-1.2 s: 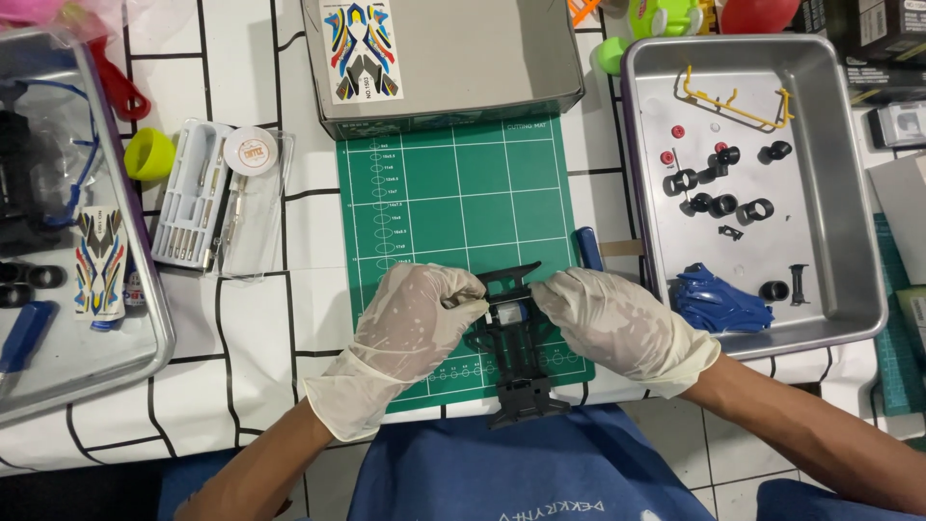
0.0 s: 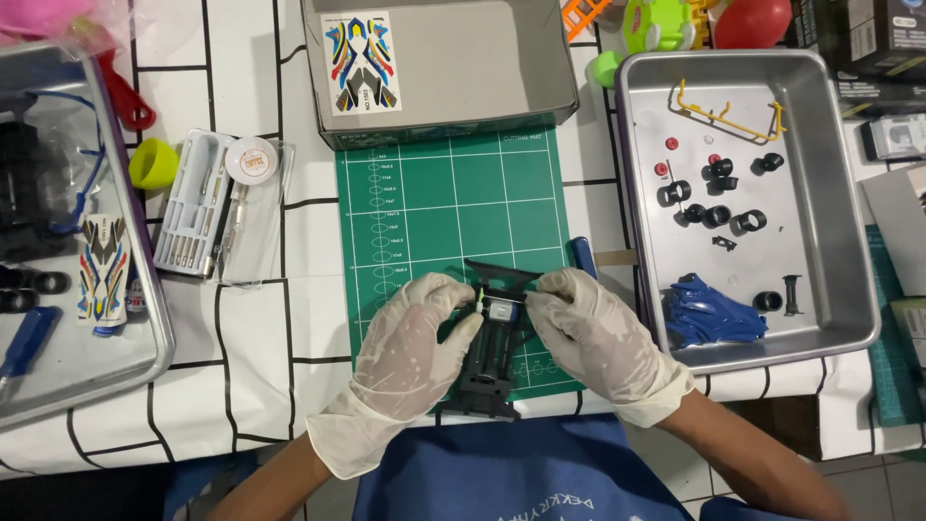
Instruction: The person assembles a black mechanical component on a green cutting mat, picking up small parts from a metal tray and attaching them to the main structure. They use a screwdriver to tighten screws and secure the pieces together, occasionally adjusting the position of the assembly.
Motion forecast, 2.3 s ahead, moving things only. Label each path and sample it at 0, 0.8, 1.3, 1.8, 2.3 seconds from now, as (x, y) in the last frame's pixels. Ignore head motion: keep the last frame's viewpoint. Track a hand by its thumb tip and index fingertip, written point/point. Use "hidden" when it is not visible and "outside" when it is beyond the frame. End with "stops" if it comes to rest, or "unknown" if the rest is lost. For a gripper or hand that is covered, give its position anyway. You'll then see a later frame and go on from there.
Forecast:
black toy car chassis: (492, 343) (473, 334) (479, 332) (497, 318) (509, 317)
left hand: (482, 318)/(472, 298) (472, 290)/(476, 270) (490, 282)/(491, 264) (510, 269)/(505, 264) (520, 261)/(510, 261)
right hand: (523, 305)/(535, 297) (502, 285)/(503, 295) (502, 290)/(495, 286) (523, 273)/(533, 316) (513, 264)/(543, 311)

